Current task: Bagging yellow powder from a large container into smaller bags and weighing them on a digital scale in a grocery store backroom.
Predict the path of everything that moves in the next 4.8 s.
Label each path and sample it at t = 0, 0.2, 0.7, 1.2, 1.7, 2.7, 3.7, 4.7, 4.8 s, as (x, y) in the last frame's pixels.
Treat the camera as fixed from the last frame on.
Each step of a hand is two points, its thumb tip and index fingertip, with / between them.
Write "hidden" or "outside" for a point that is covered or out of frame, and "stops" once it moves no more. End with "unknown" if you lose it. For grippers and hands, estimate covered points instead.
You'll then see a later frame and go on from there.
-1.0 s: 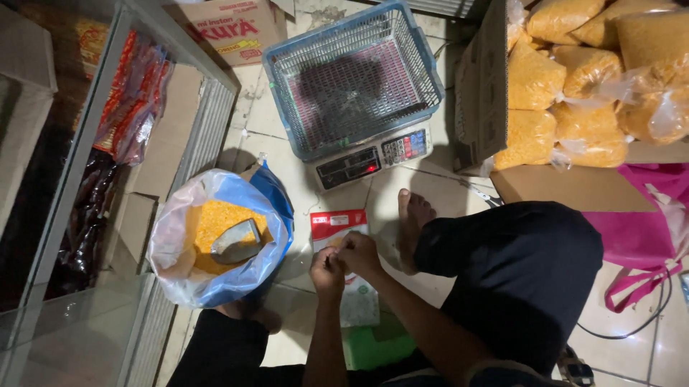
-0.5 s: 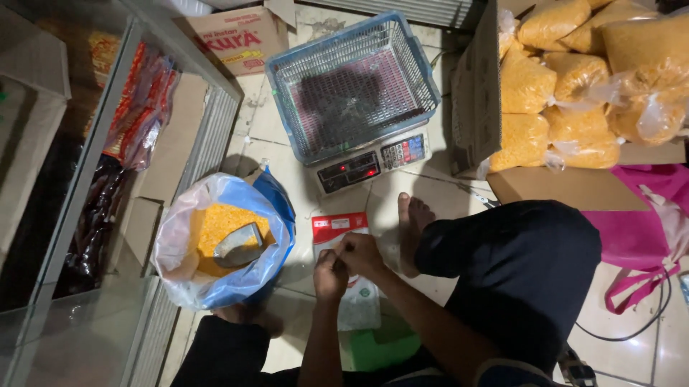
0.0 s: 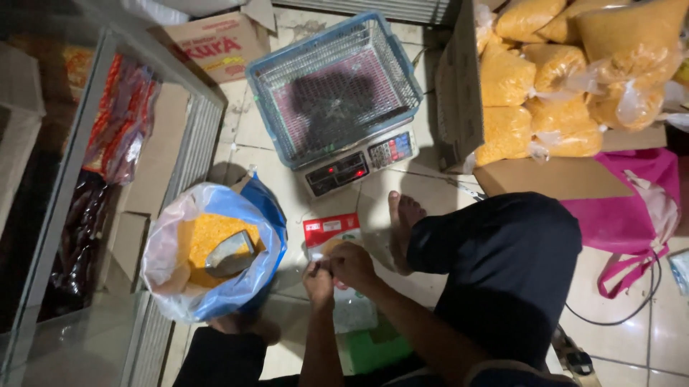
small clear bag of yellow powder: (333, 248) (333, 249) (336, 252) (334, 253) (334, 254) (342, 246) (375, 166) (531, 34) (529, 38)
left hand: (324, 257)/(328, 261) (324, 262)/(325, 264) (321, 274)/(326, 287) (327, 265)/(326, 277) (331, 262)/(333, 269) (336, 264)/(342, 264) (385, 193)/(383, 169) (120, 299)/(115, 291) (116, 298)/(109, 294)
right hand: (331, 259)/(331, 261) (331, 262)/(336, 263) (336, 262)/(343, 270) (336, 265)/(334, 266) (340, 272)/(340, 271) (346, 269)/(346, 266) (396, 176)/(386, 154) (573, 21)/(580, 23) (565, 28)/(581, 24)

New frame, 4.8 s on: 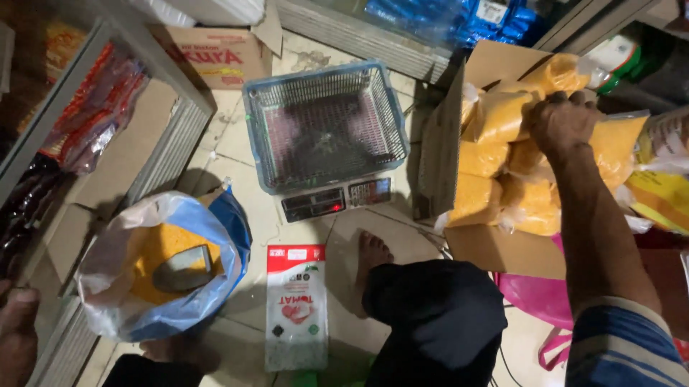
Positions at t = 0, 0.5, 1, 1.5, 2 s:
small clear bag of yellow powder: (501, 116) (489, 105) (489, 105) (489, 105) hidden
left hand: (30, 298)/(23, 291) (47, 297)/(49, 289) (93, 303)/(88, 287) (75, 313)/(81, 302) (71, 318)/(64, 309)
right hand: (530, 115)/(543, 114) (549, 119)/(560, 96) (379, 186)/(380, 178) (338, 281)/(340, 277) (285, 296)/(278, 292)

